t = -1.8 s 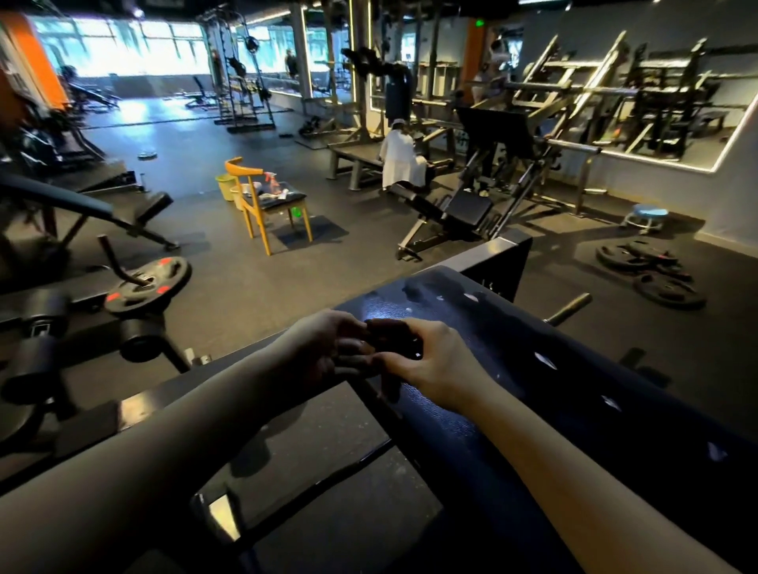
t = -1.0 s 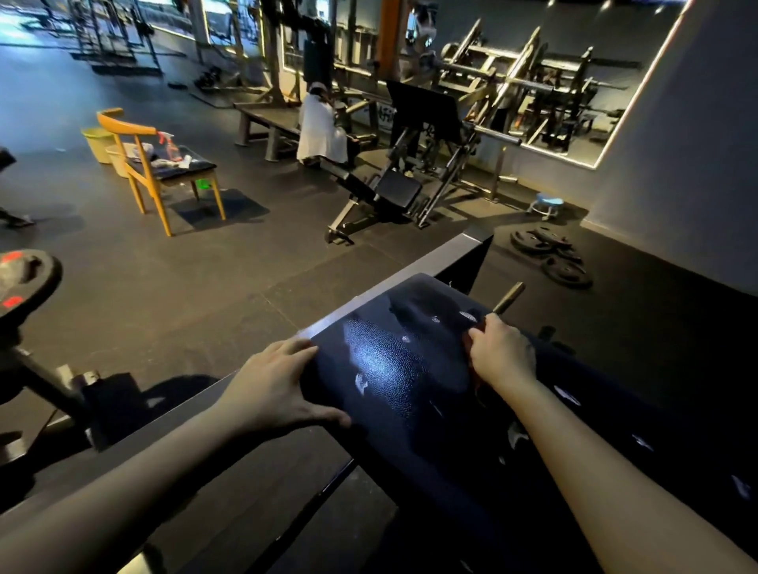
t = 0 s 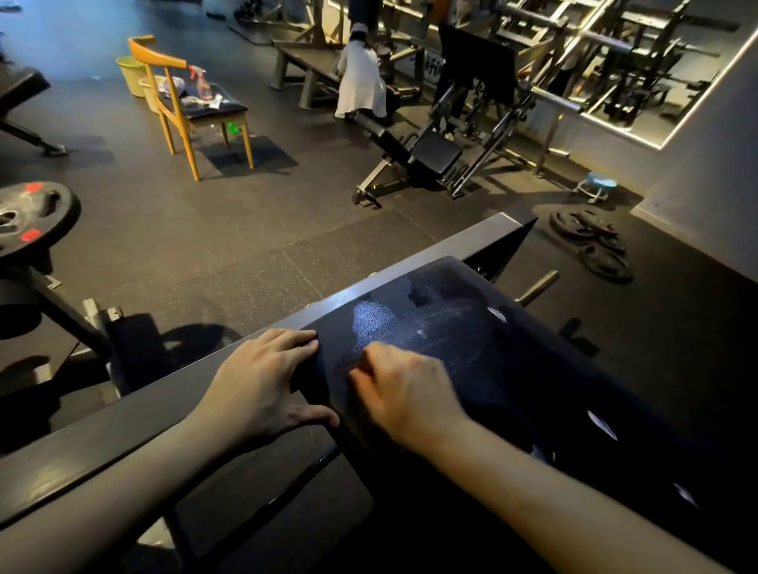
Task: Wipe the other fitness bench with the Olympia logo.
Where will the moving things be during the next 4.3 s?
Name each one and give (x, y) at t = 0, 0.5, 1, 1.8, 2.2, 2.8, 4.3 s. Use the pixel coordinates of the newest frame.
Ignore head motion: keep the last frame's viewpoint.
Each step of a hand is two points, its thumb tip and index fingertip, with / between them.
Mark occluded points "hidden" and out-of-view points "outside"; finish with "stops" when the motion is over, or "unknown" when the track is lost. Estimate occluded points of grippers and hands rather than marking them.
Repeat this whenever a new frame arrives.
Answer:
small dark red-brown cloth: (360, 376) (400, 344) (406, 333) (414, 317) hidden hidden hidden
left hand: (344, 421)/(316, 348) (345, 420)/(318, 347) (344, 420)/(317, 349) (379, 367)/(346, 321) (382, 323)/(349, 322) (377, 312)/(356, 307) (368, 306)/(359, 301)
right hand: (358, 373)/(372, 373) (397, 334)/(409, 334) (457, 302)/(468, 304) (418, 311)/(426, 313) (476, 292)/(484, 294) (480, 309)/(488, 312) (438, 251)/(443, 252)

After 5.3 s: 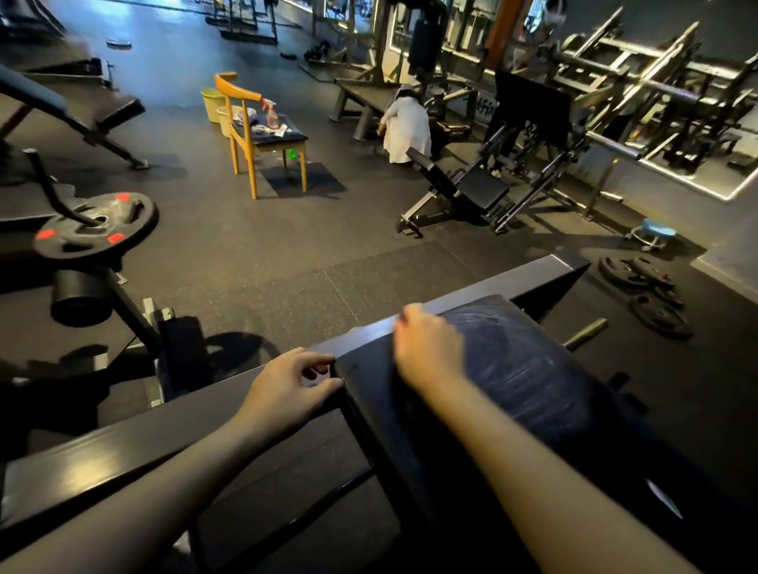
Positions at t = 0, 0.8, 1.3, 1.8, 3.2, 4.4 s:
small dark red-brown cloth: hidden (461, 344) (550, 384) hidden hidden (462, 322)
left hand: (343, 376)/(339, 357) (350, 388)/(344, 354) (364, 406)/(347, 355) (415, 466)/(391, 348) (399, 462)/(372, 351) (437, 326)/(423, 323)
right hand: (400, 320)/(406, 326) (462, 329)/(474, 333) (550, 366)/(564, 372) (597, 382)/(611, 385) (574, 426)/(584, 424) (464, 313)/(469, 316)

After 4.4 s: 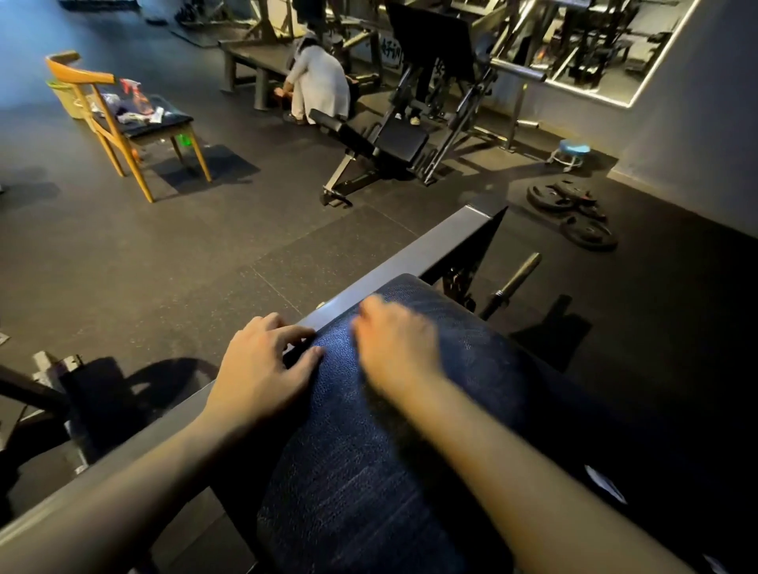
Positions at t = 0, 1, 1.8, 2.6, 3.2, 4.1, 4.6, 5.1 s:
small dark red-brown cloth: (355, 328) (343, 379) (442, 421) (636, 513) (539, 510) (633, 421) (633, 445) (584, 558)
left hand: (321, 345)/(315, 337) (310, 346)/(311, 345) (361, 427)/(358, 398) (358, 488)/(358, 440) (356, 482)/(353, 447) (387, 562)/(347, 488) outside/(334, 547) outside/(346, 561)
right hand: (355, 317)/(365, 318) (337, 377)/(344, 374) (442, 404)/(454, 406) (638, 494)/(654, 497) (538, 501)/(553, 501) (639, 423)/(648, 422) (635, 447)/(645, 448) (572, 498)/(579, 494)

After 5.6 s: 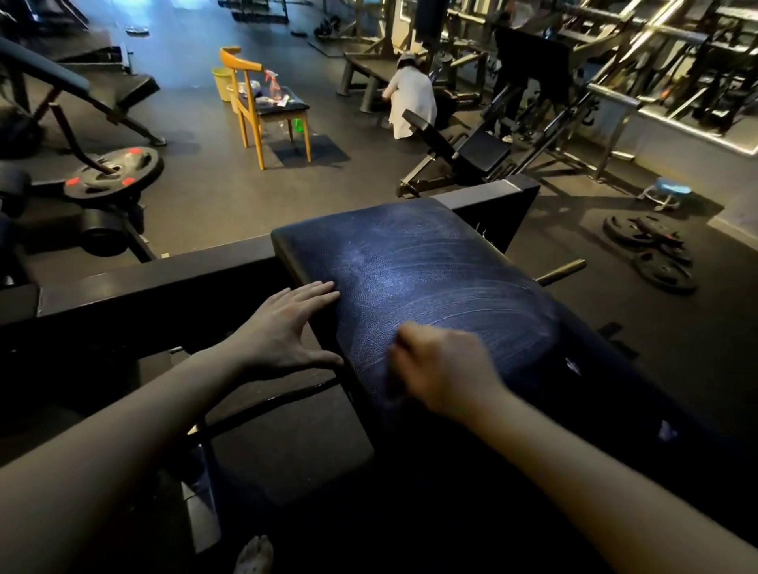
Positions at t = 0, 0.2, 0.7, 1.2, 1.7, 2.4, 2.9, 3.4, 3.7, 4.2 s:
small dark red-brown cloth: (397, 359) (438, 287) (334, 271) (343, 316) (484, 297) (544, 279) (510, 255) (430, 195) (544, 286) (458, 266)
left hand: (348, 360)/(338, 290) (346, 358)/(328, 281) (344, 360)/(304, 281) (339, 355)/(305, 292) (404, 356)/(367, 286) (407, 293)/(387, 268) (417, 237)/(411, 230) (404, 226)/(395, 224) (400, 231)/(392, 223) (384, 239)/(372, 231)
right hand: (396, 348)/(411, 350) (433, 276)/(443, 278) (326, 258)/(338, 258) (334, 309)/(342, 310) (482, 292)/(491, 296) (542, 276)/(548, 283) (508, 253)/(519, 256) (428, 197)/(436, 203) (546, 275)/(561, 286) (455, 260)/(465, 267)

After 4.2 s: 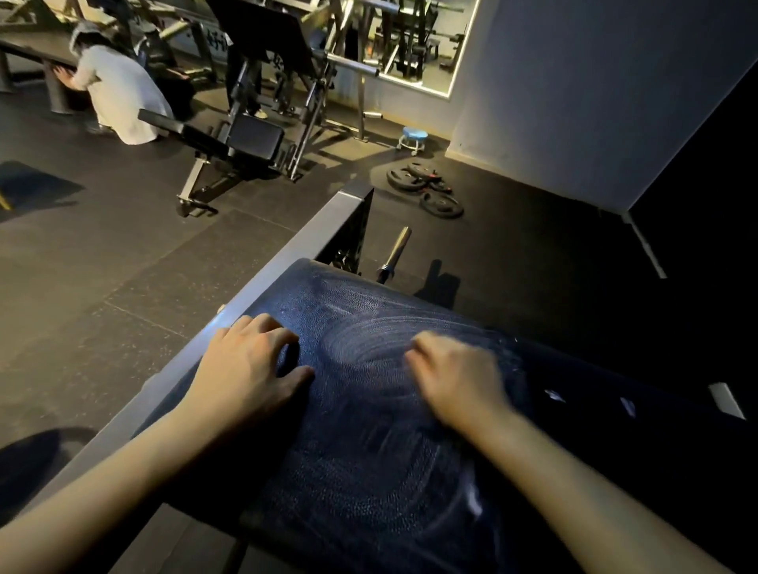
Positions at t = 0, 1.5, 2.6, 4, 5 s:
small dark red-brown cloth: (413, 354) (551, 564) outside hidden hidden
left hand: (314, 371)/(289, 369) outside/(436, 534) outside outside outside/(541, 519)
right hand: (409, 351)/(417, 349) (553, 559)/(554, 548) outside (734, 511)/(730, 497) (664, 390)/(664, 384)

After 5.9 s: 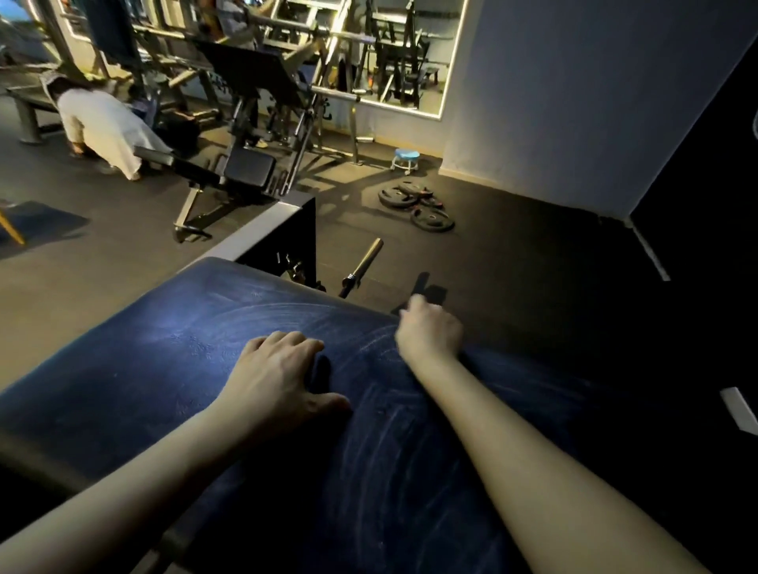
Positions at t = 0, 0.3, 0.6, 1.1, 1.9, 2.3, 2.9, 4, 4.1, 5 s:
small dark red-brown cloth: hidden hidden hidden (566, 474) outside outside (216, 492) (325, 442) (200, 414) (82, 413)
left hand: (355, 403)/(328, 340) (320, 393)/(300, 353) (324, 393)/(300, 357) (326, 459)/(324, 393) outside/(291, 513) outside/(198, 520) (132, 551)/(121, 491) (76, 520)/(65, 462) (62, 511)/(46, 453) (28, 469)/outside
right hand: (406, 310)/(412, 312) (386, 313)/(396, 316) (516, 364)/(525, 367) (567, 457)/(582, 466) outside outside (216, 489)/(233, 487) (320, 445)/(338, 443) (198, 415)/(216, 410) (75, 411)/(92, 403)

